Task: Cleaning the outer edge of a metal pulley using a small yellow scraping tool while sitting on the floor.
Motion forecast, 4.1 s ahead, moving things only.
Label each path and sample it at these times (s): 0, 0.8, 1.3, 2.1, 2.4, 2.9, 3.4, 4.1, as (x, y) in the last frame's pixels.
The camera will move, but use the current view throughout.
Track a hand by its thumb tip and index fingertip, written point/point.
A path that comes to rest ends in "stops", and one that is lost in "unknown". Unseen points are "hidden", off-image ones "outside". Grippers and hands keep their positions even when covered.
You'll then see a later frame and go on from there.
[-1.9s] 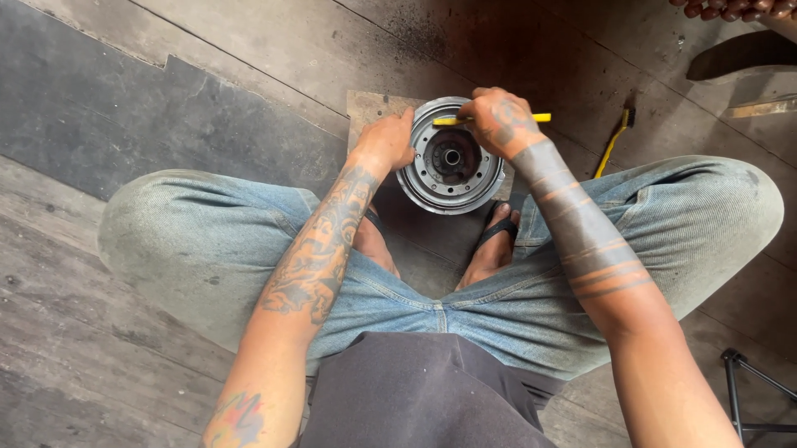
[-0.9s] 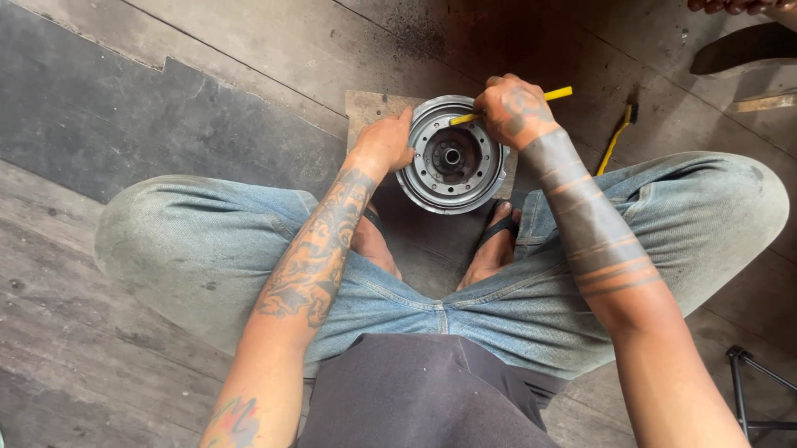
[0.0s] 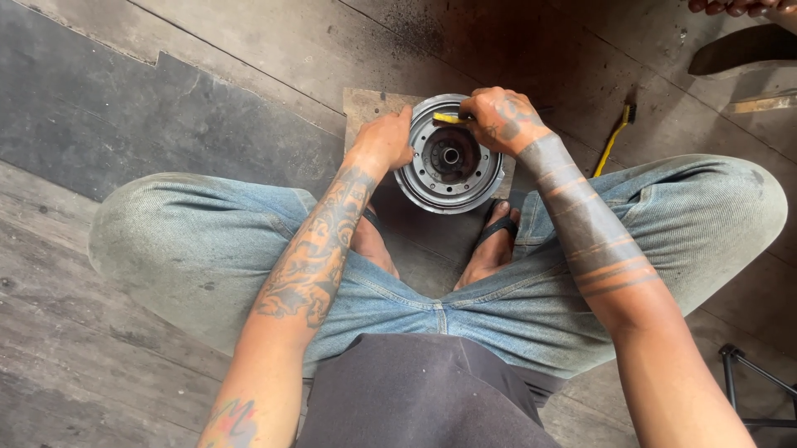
small yellow brush-like scraping tool: (486, 122) (486, 124) (492, 127) (473, 154) (467, 159) (466, 162) stops
left hand: (409, 149)/(402, 107) (410, 150)/(403, 108) (409, 150)/(402, 111) (415, 174)/(392, 139) (415, 175)/(391, 139) (414, 175)/(392, 143) stops
right hand: (472, 123)/(467, 118) (473, 125)/(470, 120) (479, 126)/(479, 120) (457, 138)/(457, 122) (457, 151)/(450, 143) (451, 151)/(450, 156) stops

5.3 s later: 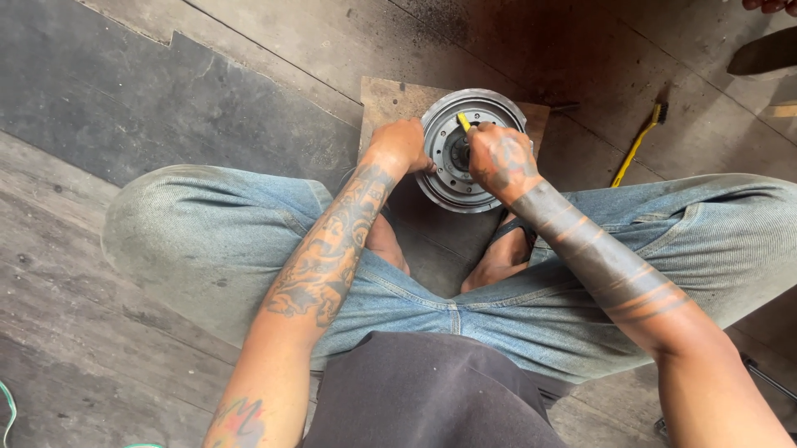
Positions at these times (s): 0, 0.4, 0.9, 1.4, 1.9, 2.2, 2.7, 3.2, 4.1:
small yellow brush-like scraping tool: (488, 154) (481, 165) (480, 166) (479, 164) (483, 161) (483, 162) (483, 162) (478, 168) (475, 164)

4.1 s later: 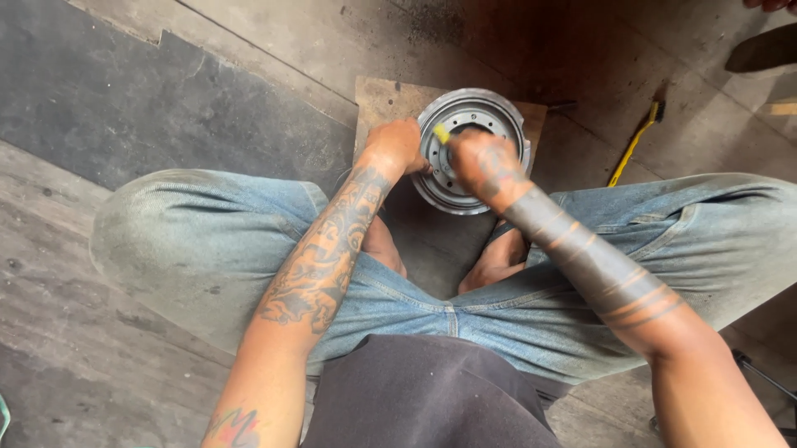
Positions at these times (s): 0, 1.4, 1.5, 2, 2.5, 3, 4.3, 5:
small yellow brush-like scraping tool: (474, 162) (497, 147) (510, 137) (524, 97) (495, 108) (519, 93) (492, 115) (492, 112)
right hand: (465, 146)/(464, 150) (487, 133)/(487, 137) (498, 126)/(495, 122) (493, 114)/(486, 110) (473, 128)/(462, 122) (488, 112)/(477, 108) (474, 125)/(461, 120) (469, 124)/(461, 129)

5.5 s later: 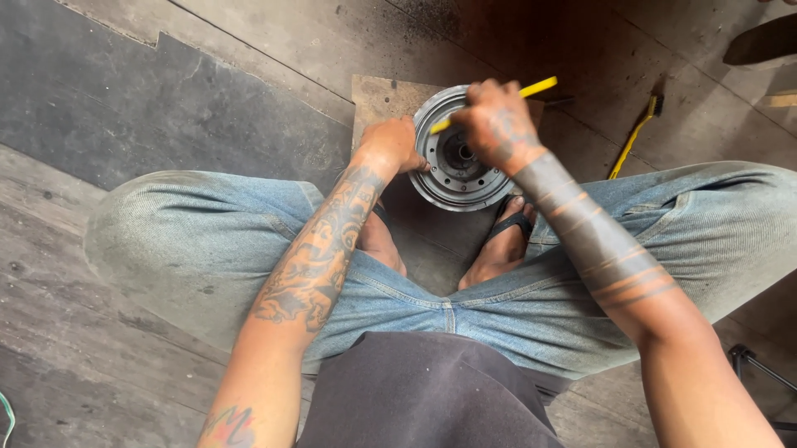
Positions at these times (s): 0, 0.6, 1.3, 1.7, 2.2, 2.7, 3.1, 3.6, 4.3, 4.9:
small yellow brush-like scraping tool: (493, 106) (499, 102) (485, 106) (513, 86) (487, 101) (492, 102) (571, 61) (567, 65) (548, 89) (527, 116)
left hand: (424, 166)/(401, 134) (424, 165)/(401, 132) (422, 167)/(399, 135) (422, 165)/(398, 134) (420, 166)/(397, 135) (421, 166)/(399, 134) (439, 171)/(432, 106) (452, 180)/(446, 116) (449, 174)/(458, 116) (445, 170)/(437, 141)
right hand: (466, 118)/(458, 115) (473, 114)/(465, 115) (462, 127)/(450, 123) (477, 109)/(469, 104) (463, 122)/(452, 119) (471, 116)/(460, 115) (537, 67)/(529, 59) (535, 68)/(527, 59) (533, 69)/(529, 58) (498, 123)/(494, 113)

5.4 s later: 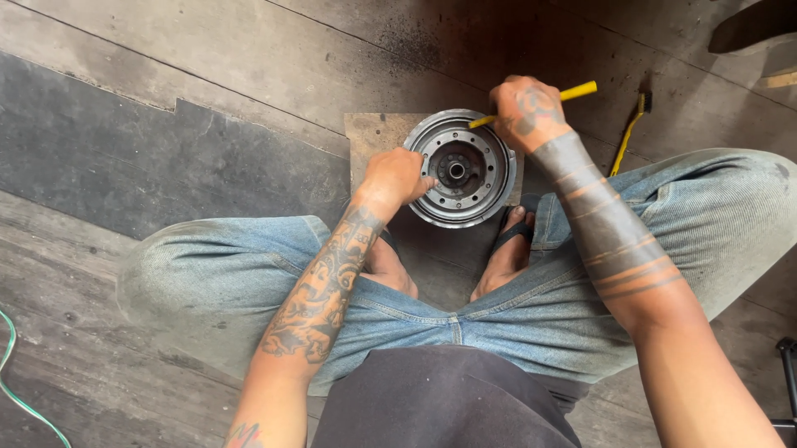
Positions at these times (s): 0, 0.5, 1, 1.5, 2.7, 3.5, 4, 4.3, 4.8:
small yellow brush-like scraping tool: (532, 106) (513, 123) (512, 126) (441, 121) (509, 148) (477, 112) (497, 143) (496, 119) (485, 124)
left hand: (429, 181)/(414, 166) (406, 166)/(402, 140) (401, 171)/(398, 148) (395, 168)/(391, 149) (406, 166)/(393, 133) (416, 167)/(388, 135) (423, 164)/(407, 122) (427, 171)/(402, 133) (434, 163)/(423, 125)
right hand: (496, 123)/(499, 113) (487, 125)/(482, 122) (486, 120)/(486, 125) (425, 146)/(429, 145) (484, 127)/(483, 134) (452, 114)/(452, 118) (489, 128)/(484, 130) (475, 116)/(469, 121) (461, 130)/(458, 125)

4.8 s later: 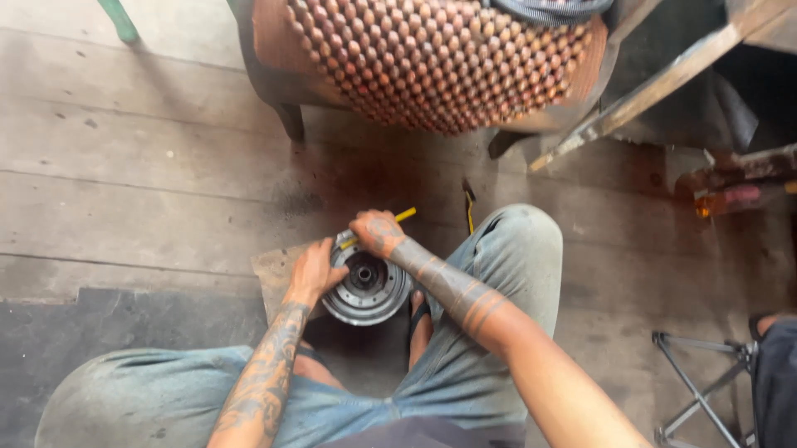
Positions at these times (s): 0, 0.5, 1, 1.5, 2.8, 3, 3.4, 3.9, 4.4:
round silver metal pulley: (364, 275) (342, 274) (347, 269) (354, 267) (355, 273) (357, 271) (351, 270) (354, 271) (338, 267)
small yellow brush-like scraping tool: (377, 229) (363, 232) (384, 242) (389, 233) (400, 248) (396, 246) (408, 272) (392, 246) (390, 246)
left hand: (346, 268)/(330, 242) (322, 271)/(302, 249) (332, 276)/(303, 270) (332, 267)/(305, 245) (331, 273)/(305, 255) (328, 269)/(303, 252) (328, 272)/(307, 246) (335, 265)/(314, 236) (316, 262)/(295, 239)
right hand: (361, 238)/(358, 234) (346, 236)/(344, 238) (375, 231)/(375, 236) (370, 231)/(371, 231) (384, 239)/(387, 239) (384, 240)/(384, 240) (383, 246)/(385, 247) (378, 237)/(378, 239) (374, 235)/(376, 237)

